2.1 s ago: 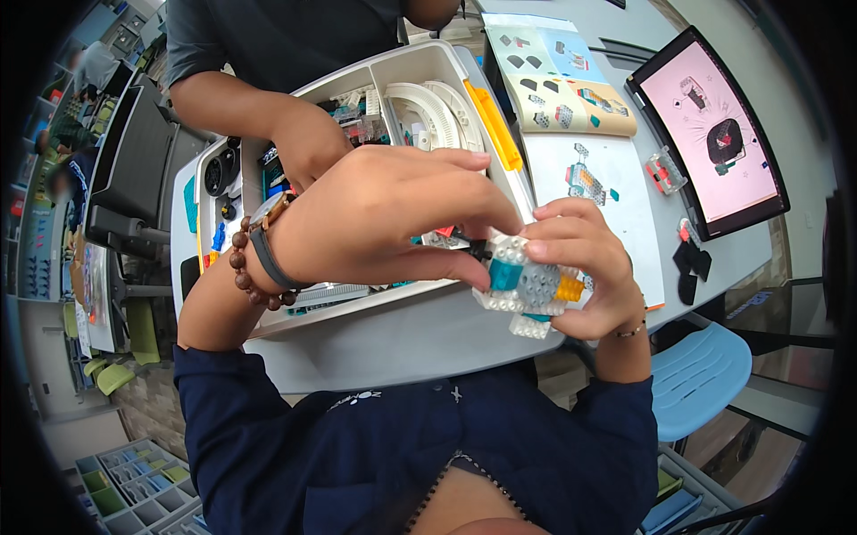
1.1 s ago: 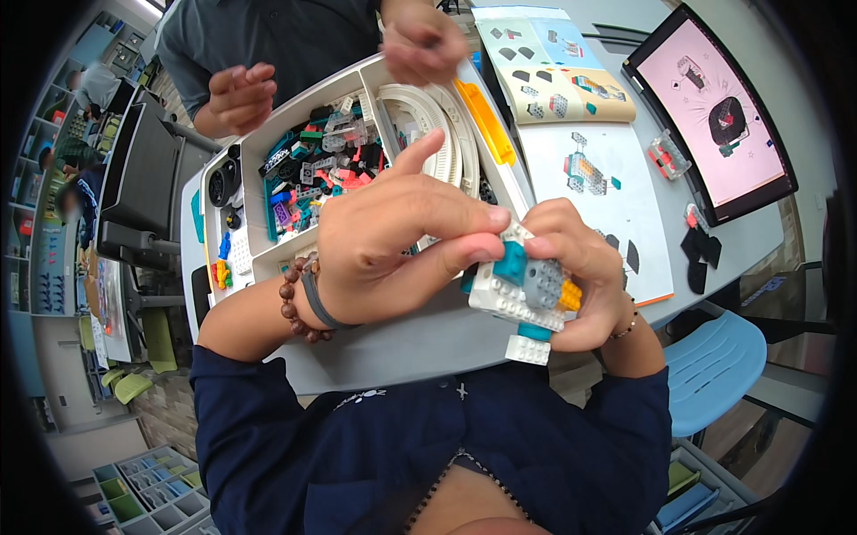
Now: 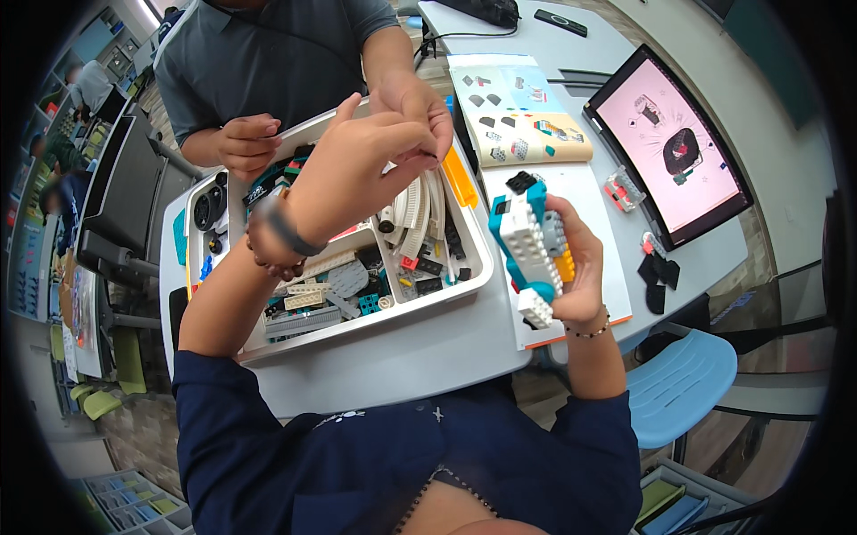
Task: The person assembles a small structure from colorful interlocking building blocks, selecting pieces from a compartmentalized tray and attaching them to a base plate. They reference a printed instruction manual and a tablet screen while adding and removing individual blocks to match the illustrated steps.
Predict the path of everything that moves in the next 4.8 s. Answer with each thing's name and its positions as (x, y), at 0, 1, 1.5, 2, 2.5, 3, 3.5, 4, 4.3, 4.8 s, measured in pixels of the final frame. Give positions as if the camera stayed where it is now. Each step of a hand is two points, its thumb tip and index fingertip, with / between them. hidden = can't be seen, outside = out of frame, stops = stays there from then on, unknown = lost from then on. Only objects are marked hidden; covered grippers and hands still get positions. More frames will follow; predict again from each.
white, teal and yellow block assembly: (533, 247) (528, 280) (526, 286) (526, 291) (525, 301) (518, 296) (509, 286) (496, 281) (501, 270) (435, 363)
small black brick: hidden (516, 227) (512, 240) (510, 241) (507, 248) (503, 255) (487, 241) (465, 233) (479, 217) (396, 341)
left hand: (417, 162)/(429, 155) (486, 266)/(497, 238) (466, 273)/(490, 260) (461, 284)/(476, 273) (463, 302)/(466, 296) (472, 306)/(495, 235) (466, 287)/(487, 224) (448, 286)/(479, 217) (410, 267)/(439, 191) (387, 353)/(393, 338)
right hand: (522, 301)/(536, 190) (521, 317)/(524, 227) (521, 324)/(522, 241) (525, 322)/(526, 247) (524, 334)/(516, 259) (524, 329)/(518, 260) (515, 312)/(509, 252) (511, 318)/(486, 240) (511, 301)/(507, 233) (453, 382)/(428, 365)

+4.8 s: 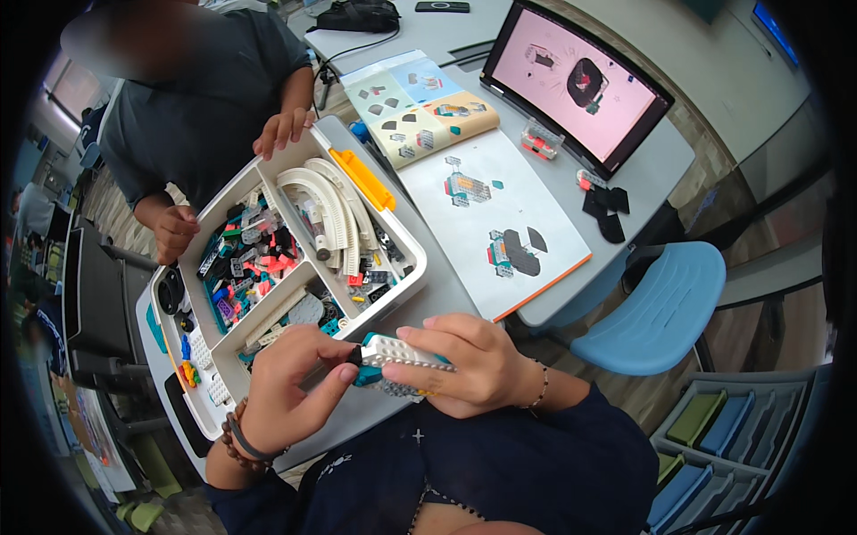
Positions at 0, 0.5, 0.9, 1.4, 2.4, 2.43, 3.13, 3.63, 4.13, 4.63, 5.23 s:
white, teal and yellow block assembly: (399, 364) (505, 336) (536, 337) (607, 240) (561, 184) (561, 183) (559, 185) (561, 184) (562, 181) (530, 199) (477, 205)
small black brick: (356, 356) (481, 308) (518, 310) hidden hidden hidden hidden hidden hidden hidden hidden
left hand: (351, 369)/(351, 353) (468, 324)/(471, 298) (508, 317)/(509, 309) (496, 306)/(501, 266) (492, 313)/(496, 286) (493, 312)/(495, 286) (492, 312)/(496, 288) (492, 311)/(496, 287) (491, 311)/(495, 287) (488, 211)/(494, 208) (485, 216)/(443, 190)
right hand: (429, 377)/(392, 368) (513, 360)/(504, 324) (542, 360)/(537, 326) (594, 269)/(625, 222) (539, 203)/(578, 169) (540, 202)/(578, 169) (541, 202)/(576, 165) (539, 205)/(576, 170) (541, 202)/(578, 168) (500, 223)/(556, 177) (599, 234)/(617, 223)

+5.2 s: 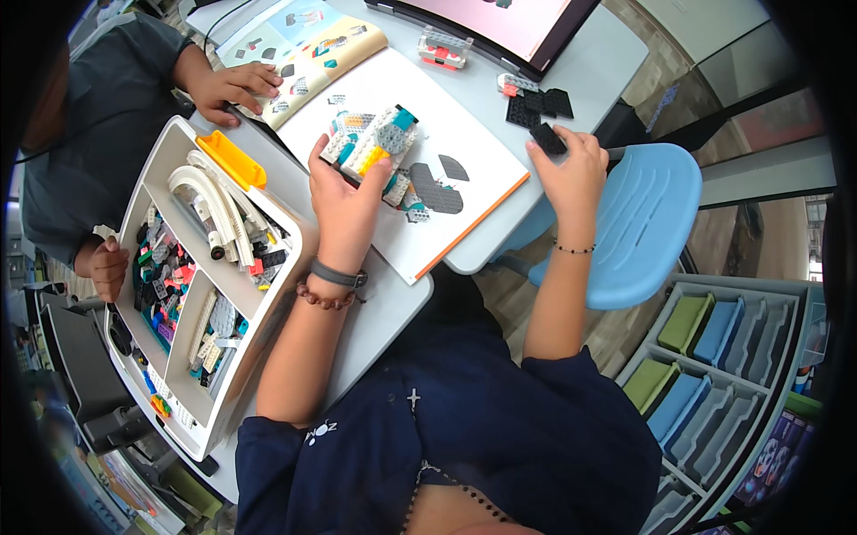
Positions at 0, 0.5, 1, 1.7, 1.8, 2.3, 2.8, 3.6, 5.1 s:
black quarter-round plate: (546, 139) (526, 154) (447, 103) (421, 126) (428, 121) (417, 120) (415, 127) (405, 130) (409, 133)
left hand: (383, 157)/(334, 137) (386, 178)/(333, 137) (380, 180)/(347, 147) (378, 185)/(349, 154) (379, 184)/(349, 151) (374, 184)/(347, 151) (377, 184)/(348, 152) (380, 182)/(351, 152) (386, 184)/(384, 134)
right hand: (540, 147)/(562, 132) (525, 142)/(526, 133) (449, 94)/(440, 88) (419, 121)/(418, 100) (426, 114)/(424, 93) (413, 113)/(411, 91) (413, 120)/(411, 99) (402, 124)/(407, 109) (399, 121)/(412, 112)

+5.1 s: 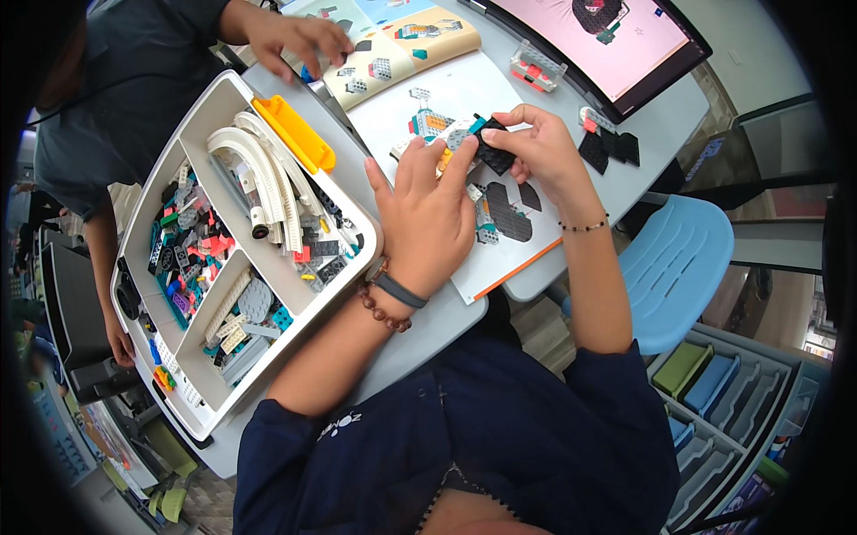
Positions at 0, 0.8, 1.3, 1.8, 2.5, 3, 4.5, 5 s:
white, teal and yellow block assembly: (450, 146) (467, 142) (461, 177) (442, 166) (462, 145) (461, 146) (455, 145) (451, 143)
black quarter-round plate: (627, 148) (629, 147) (624, 137) (511, 297) (468, 171) (471, 171) hidden hidden
left hand: (458, 194)/(469, 143) (467, 177)/(466, 136) (461, 243)/(462, 182) (498, 242)/(488, 180) (442, 168)/(442, 158) (445, 162)/(436, 159) (486, 207)/(473, 161) (469, 208)/(469, 153)
right hand: (484, 132)/(493, 123) (628, 151)/(634, 131) (634, 143)/(636, 140) (529, 238)/(515, 233) (490, 144)/(485, 131) (482, 175)/(480, 146) (495, 192)/(488, 166) (605, 149)/(603, 115)

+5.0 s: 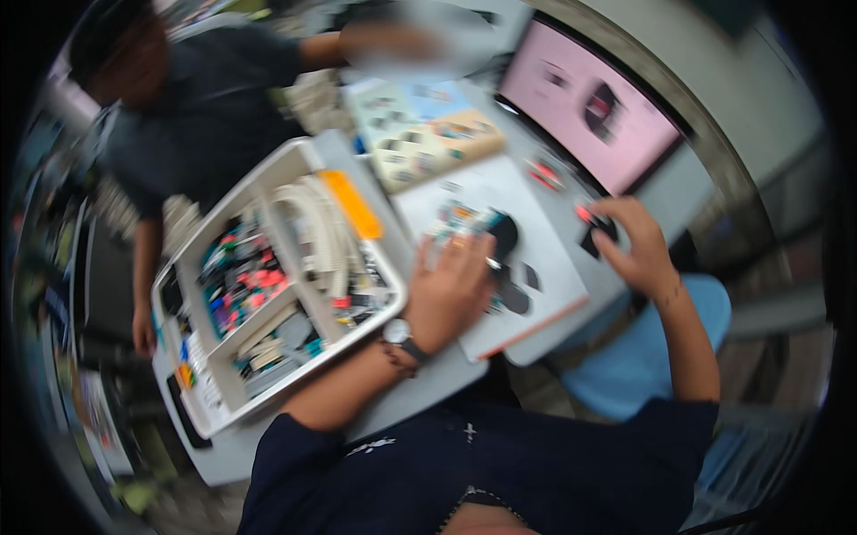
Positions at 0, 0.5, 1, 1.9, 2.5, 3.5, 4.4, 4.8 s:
black quarter-round plate: (502, 230) (521, 246) (521, 251) (522, 259) (519, 260) stops
black quarter-round plate: (605, 227) (604, 231) (599, 237) (517, 221) (509, 231) (508, 228) (511, 224) (516, 230)
black quarter-round plate: (591, 243) (591, 243) (591, 243) (591, 243) (591, 243) (591, 243) (527, 213) (499, 216)
left hand: (485, 285)/(488, 239) (472, 289)/(494, 247) (469, 293)/(496, 256) (484, 292)/(500, 258) (487, 292)/(502, 247) (482, 291)/(498, 246) (479, 300)/(489, 263) (478, 299)/(490, 265)
right hand: (601, 240)/(600, 211) (602, 241)/(617, 228) (597, 249)/(611, 233) (523, 223)/(521, 216) (514, 229)/(514, 228) (574, 249)/(577, 225) (544, 207)/(530, 180) (510, 225)/(503, 205)

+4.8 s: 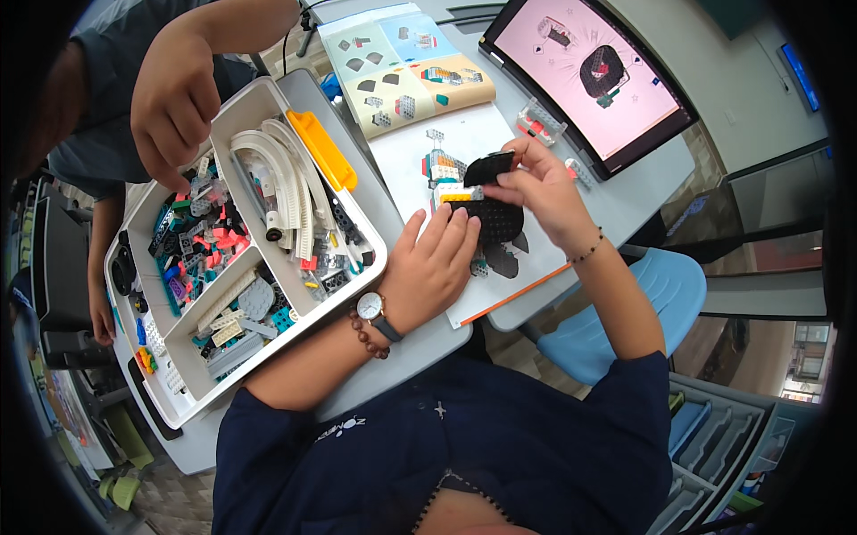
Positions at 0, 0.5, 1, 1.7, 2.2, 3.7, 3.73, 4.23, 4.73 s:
white, teal and yellow block assembly: (459, 195) (445, 194) (449, 177) (460, 192) (461, 195) (367, 353) (366, 354) (370, 349) (379, 347)
black quarter-round plate: (505, 222) (505, 222) (505, 220) (504, 226) (505, 219) (372, 388) (371, 389) (386, 387) (401, 376)
black quarter-round plate: (481, 223) (482, 229) (483, 230) hidden hidden (342, 386) (342, 388) (355, 385) (369, 384)
black quarter-round plate: (502, 185) (508, 193) (506, 194) (505, 196) (504, 191) (376, 352) (376, 353) (385, 348) (401, 339)
black quarter-round plate: (487, 169) (476, 180) (463, 179) (462, 178) (464, 174) (346, 333) (346, 334) (351, 329) (359, 328)
instruction manual page: (516, 254) (516, 254) (516, 254) (516, 254) (516, 254) (516, 254) (516, 254) (469, 204) (440, 192)
left hand: (459, 258)/(474, 222) (462, 253)/(474, 219) (457, 250)/(475, 215) (458, 246)/(475, 211) (472, 247)/(476, 194) (329, 352)/(366, 332) (330, 354)/(366, 333) (342, 349)/(373, 330) (353, 348)/(386, 327)
right hand: (498, 179)/(491, 157) (482, 169)/(470, 157) (463, 173)/(453, 168) (476, 202)/(468, 190) (475, 194)/(467, 182) (560, 260)/(544, 204) (560, 260)/(544, 204) (548, 236)/(552, 184) (537, 116)/(515, 117)

